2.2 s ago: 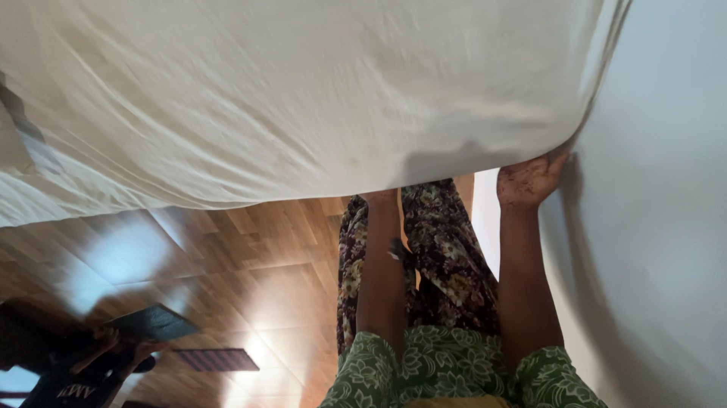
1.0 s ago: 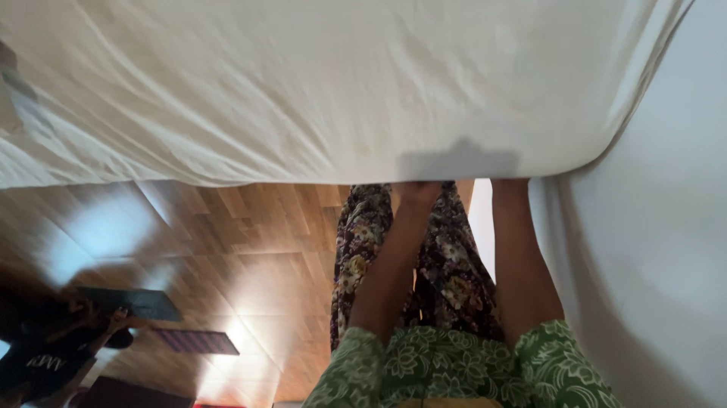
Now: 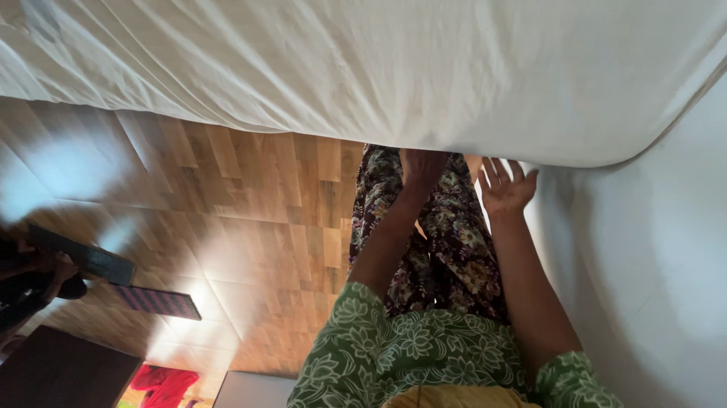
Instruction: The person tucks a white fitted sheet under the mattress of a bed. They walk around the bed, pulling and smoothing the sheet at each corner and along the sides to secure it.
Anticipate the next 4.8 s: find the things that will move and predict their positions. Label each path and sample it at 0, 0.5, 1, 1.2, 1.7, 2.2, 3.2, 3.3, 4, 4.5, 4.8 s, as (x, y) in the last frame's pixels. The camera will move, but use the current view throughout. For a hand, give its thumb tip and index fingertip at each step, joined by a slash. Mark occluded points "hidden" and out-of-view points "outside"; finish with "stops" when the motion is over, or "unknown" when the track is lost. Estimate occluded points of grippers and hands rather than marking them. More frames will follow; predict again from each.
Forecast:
white fitted sheet: (363, 70) (359, 64) (353, 65) (364, 73) (364, 56) outside hidden hidden outside outside outside
left hand: (440, 150)/(440, 136) (427, 154)/(430, 144) (418, 164)/(428, 140) (399, 161)/(407, 140) (391, 152)/(394, 141) (160, 27)/(152, 19) outside outside outside outside outside
right hand: (539, 167)/(514, 154) (618, 160)/(597, 130) (607, 157)/(583, 137) (609, 153)/(594, 125) (404, 138)/(398, 137) (377, 57)/(378, 59) outside outside outside (181, 5)/outside (55, 9)/outside

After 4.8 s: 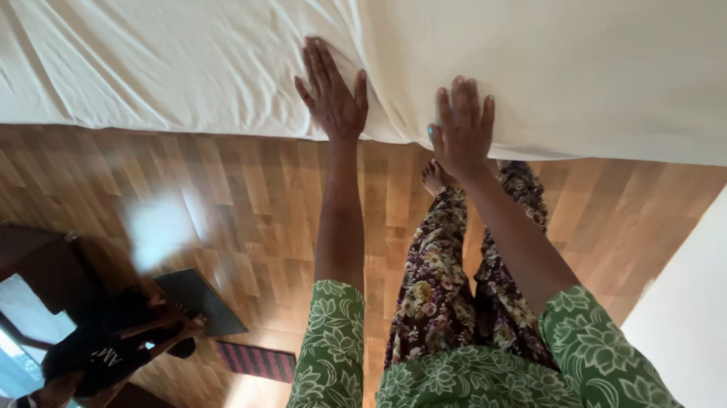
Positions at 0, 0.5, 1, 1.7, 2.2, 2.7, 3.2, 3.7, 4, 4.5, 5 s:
white fitted sheet: (381, 70) (349, 51) (424, 37) (455, 41) (467, 59) (496, 30) (518, 24) (536, 12) (530, 14) (535, 19) (529, 33)
left hand: (348, 72)/(310, 49) (386, 146)/(372, 137) (467, 149)/(468, 132) (479, 147)/(478, 131) (496, 166)/(505, 136) (528, 146)/(526, 130) (528, 162)/(526, 134) (521, 153)/(514, 120) (524, 156)/(518, 132) (505, 149)/(504, 133) (509, 154)/(508, 125)
right hand: (440, 122)/(450, 89) (489, 161)/(497, 150) (528, 156)/(538, 138) (513, 160)/(528, 134) (528, 162)/(533, 140) (576, 152)/(583, 129) (586, 155)/(582, 138) (606, 171)/(616, 138) (600, 166)/(607, 130) (623, 169)/(637, 135) (628, 169)/(650, 132)

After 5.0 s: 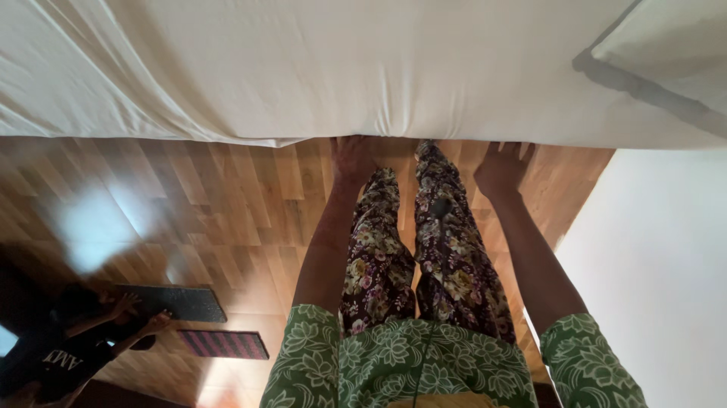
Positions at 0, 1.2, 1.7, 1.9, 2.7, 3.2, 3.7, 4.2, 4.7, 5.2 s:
white fitted sheet: (329, 68) (139, 56) outside outside outside outside outside (28, 86) (16, 69) (17, 65)
left hand: (378, 157)/(374, 130) (30, 89)/(26, 86) outside outside outside outside (15, 150)/(12, 143) (60, 144)/(52, 125) (45, 146)/(30, 126) (74, 147)/(65, 133)
right hand: (485, 163)/(499, 130) (248, 173)/(254, 136) (10, 66)/outside outside outside outside (66, 154)/(64, 148) (88, 152)/(90, 134) (112, 154)/(100, 133) (108, 153)/(98, 134)

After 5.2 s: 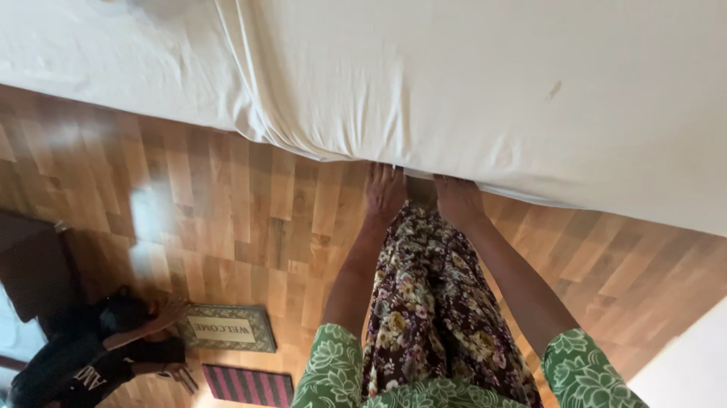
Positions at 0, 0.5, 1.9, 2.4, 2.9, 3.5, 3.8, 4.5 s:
white fitted sheet: (392, 82) (413, 95) (446, 122) (457, 117) (470, 127) (470, 119) (454, 119) (415, 118)
left hand: (401, 180)/(399, 162) (411, 173)/(403, 152) (459, 212)/(451, 184) (503, 217)/(513, 187) (526, 219)/(523, 194) (547, 238)/(556, 201) (539, 233)/(544, 203) (415, 197)/(409, 167)
right hand: (442, 195)/(436, 172) (466, 196)/(472, 173) (486, 211)/(491, 188) (536, 223)/(558, 195) (551, 233)/(558, 206) (584, 227)/(601, 209) (573, 230)/(591, 209) (470, 220)/(478, 188)

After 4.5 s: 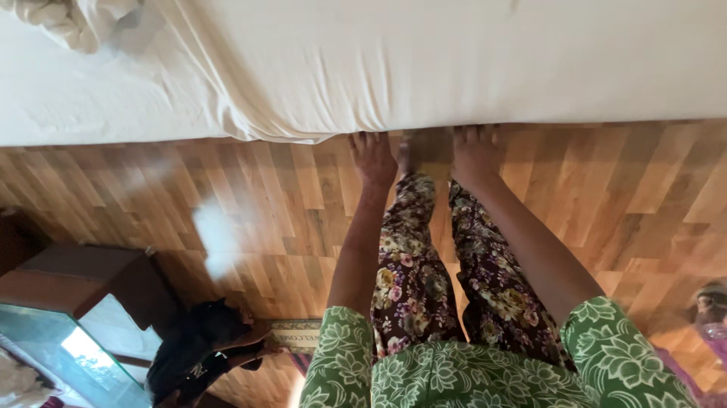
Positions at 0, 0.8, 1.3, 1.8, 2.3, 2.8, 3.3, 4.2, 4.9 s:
white fitted sheet: (369, 66) (153, 97) (216, 50) (203, 81) (219, 52) (226, 29) (225, 21) (230, 37) (223, 40)
crumpled white cloth: (70, 18) (70, 18) (70, 18) outside outside outside hidden hidden hidden
left hand: (392, 149)/(377, 119) (213, 141)/(215, 133) (205, 93)/(202, 90) (252, 106)/(251, 104) (199, 62)/(183, 52) (232, 53)/(231, 47) (246, 64)/(250, 50) (231, 119)/(231, 102) (233, 106)/(240, 102)
right hand: (457, 160)/(458, 123) (259, 145)/(256, 137) (254, 108)/(251, 101) outside (282, 88)/(290, 72) (298, 82)/(297, 76) (292, 86)/(290, 82) (302, 98)/(308, 90) (318, 89)/(327, 85)

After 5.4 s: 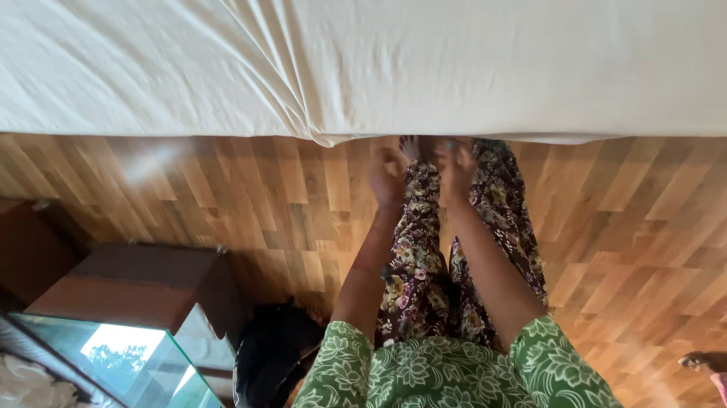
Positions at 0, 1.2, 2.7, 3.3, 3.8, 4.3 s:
white fitted sheet: (363, 68) (373, 62) (410, 52) (415, 38) (431, 34) (430, 23)
left hand: (394, 156)/(391, 153) (468, 161)/(467, 126) (502, 152)/(498, 142) (526, 176)/(540, 140) (556, 159)/(553, 140) (563, 167)/(582, 128)
right hand: (452, 142)/(446, 143) (475, 156)/(478, 137) (559, 173)/(571, 144) (543, 151)/(545, 133) (583, 153)/(595, 127) (602, 161)/(611, 134)

